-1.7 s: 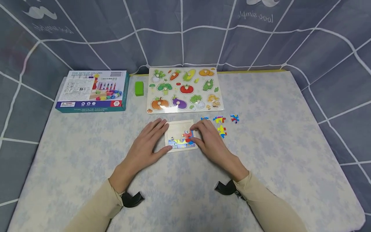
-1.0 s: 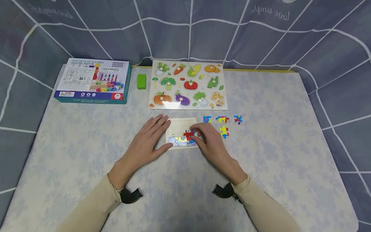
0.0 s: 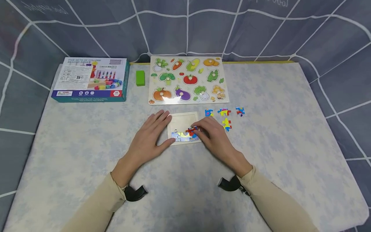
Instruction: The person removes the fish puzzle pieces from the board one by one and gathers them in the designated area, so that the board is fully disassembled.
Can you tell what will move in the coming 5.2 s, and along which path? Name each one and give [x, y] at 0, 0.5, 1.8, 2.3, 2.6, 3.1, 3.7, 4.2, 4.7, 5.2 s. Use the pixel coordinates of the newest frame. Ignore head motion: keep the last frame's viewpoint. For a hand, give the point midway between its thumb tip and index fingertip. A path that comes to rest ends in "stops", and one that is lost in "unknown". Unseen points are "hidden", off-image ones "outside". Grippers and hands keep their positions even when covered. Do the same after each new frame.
red fish-eye puzzle piece: [191, 130] [191, 129] [215, 120] [241, 125] stops
right hand: [190, 129] [191, 129] [214, 120] [239, 124] [241, 126] [244, 126] [210, 127] [188, 136] stops

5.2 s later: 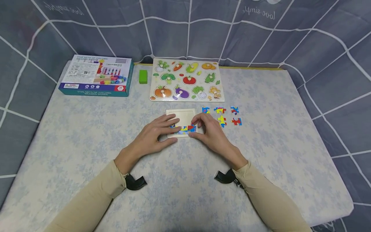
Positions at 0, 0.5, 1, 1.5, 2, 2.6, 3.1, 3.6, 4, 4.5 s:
red and blue corner puzzle piece: [192, 129] [205, 128] [240, 133] stops
right hand: [188, 129] [204, 128] [240, 132] [239, 133] [189, 126] [181, 131] [182, 130] [182, 131] [182, 130] [188, 127]

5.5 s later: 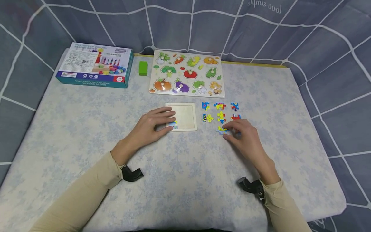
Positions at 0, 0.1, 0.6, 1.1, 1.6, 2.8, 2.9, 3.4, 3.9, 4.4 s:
light blue corner puzzle piece: [173, 124] [173, 124] [173, 124] [173, 124] [173, 124] [176, 123] [176, 124] [174, 124] [175, 123] [192, 125]
right hand: [222, 133] [222, 133] [221, 133] [204, 127] [174, 122] [173, 125] [174, 125] [173, 123] [174, 122] [192, 121]

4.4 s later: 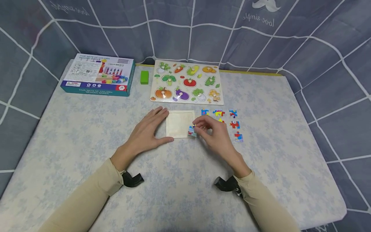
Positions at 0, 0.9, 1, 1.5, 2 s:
light blue corner puzzle piece: [192, 131] [207, 135] stops
right hand: [192, 127] [203, 138] [204, 138] [218, 126] [251, 109]

